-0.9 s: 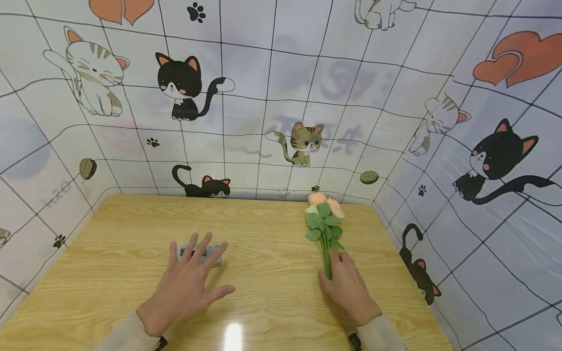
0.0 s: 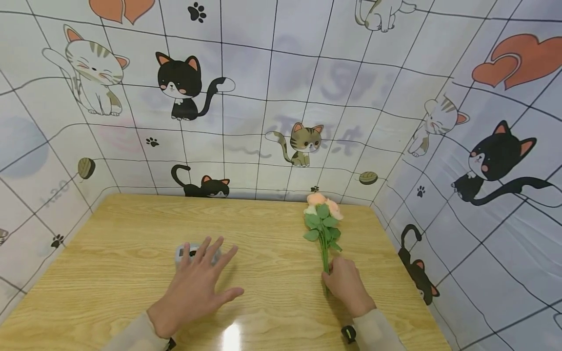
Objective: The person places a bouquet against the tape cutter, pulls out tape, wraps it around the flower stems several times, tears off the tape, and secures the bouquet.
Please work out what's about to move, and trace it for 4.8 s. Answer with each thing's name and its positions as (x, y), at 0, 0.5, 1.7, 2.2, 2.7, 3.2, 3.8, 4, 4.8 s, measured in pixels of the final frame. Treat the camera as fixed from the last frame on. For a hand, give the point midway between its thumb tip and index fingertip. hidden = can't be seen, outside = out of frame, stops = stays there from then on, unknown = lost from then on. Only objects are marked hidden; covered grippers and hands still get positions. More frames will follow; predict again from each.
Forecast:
bouquet of peach and white roses: (323, 224) (324, 224) (326, 228) (315, 223) (299, 220) (281, 219) (268, 219) stops
left hand: (242, 268) (247, 270) (261, 279) (256, 273) (242, 266) (222, 258) (203, 255) stops
right hand: (330, 278) (331, 278) (326, 277) (316, 275) (299, 274) (283, 271) (271, 268) (271, 269) (271, 254)

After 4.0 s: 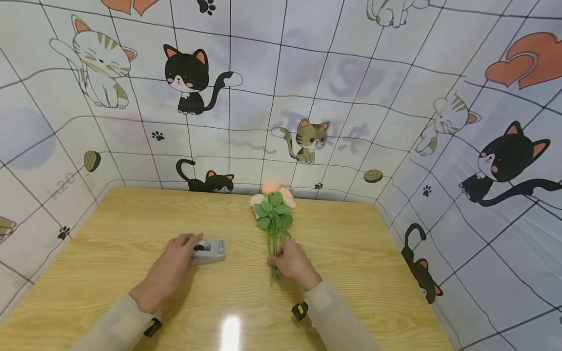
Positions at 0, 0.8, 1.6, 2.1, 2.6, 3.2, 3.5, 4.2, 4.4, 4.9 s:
right hand: (275, 264) (275, 250) (226, 249) (227, 251) (232, 247) (263, 247) (274, 245) (281, 247) stops

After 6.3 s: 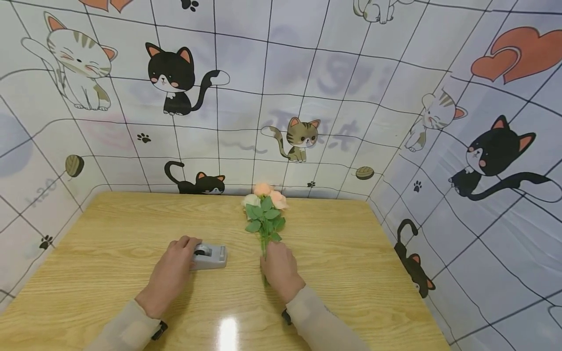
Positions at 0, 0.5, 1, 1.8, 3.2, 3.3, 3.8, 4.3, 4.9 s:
left hand: (201, 255) (201, 255) (201, 254) (201, 254) (268, 271) (272, 271) (274, 277) (269, 283) (270, 276)

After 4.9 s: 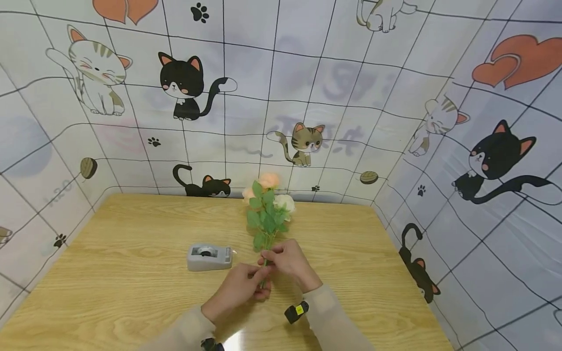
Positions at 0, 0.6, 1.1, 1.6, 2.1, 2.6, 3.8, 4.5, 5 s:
left hand: (274, 278) (272, 280) (268, 282) (264, 282) (267, 278) (266, 276) (261, 281) (262, 274) (260, 275)

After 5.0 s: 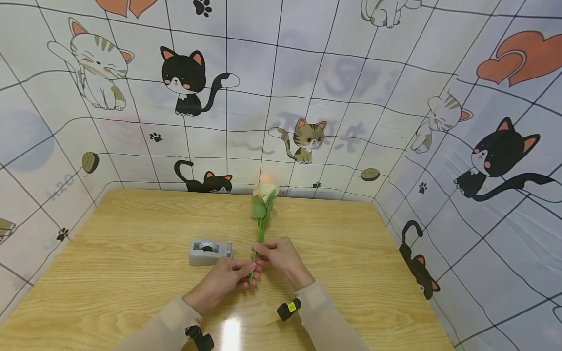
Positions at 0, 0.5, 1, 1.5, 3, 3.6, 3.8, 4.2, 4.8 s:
left hand: (261, 270) (258, 275) (258, 274) (259, 268) (254, 276) (253, 270) (253, 271) (251, 271) (248, 275)
right hand: (256, 249) (253, 249) (253, 250) (251, 249) (250, 253) (247, 250) stops

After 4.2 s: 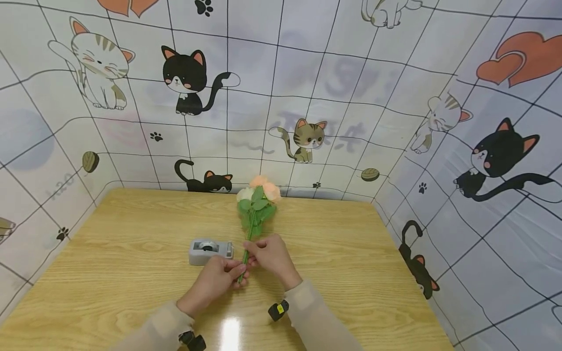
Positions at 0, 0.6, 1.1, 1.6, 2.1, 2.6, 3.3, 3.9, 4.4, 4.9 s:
bouquet of peach and white roses: (256, 211) (252, 209) (250, 210) (250, 209) (246, 209) (245, 211) (242, 211) (244, 212) (253, 211) (259, 209)

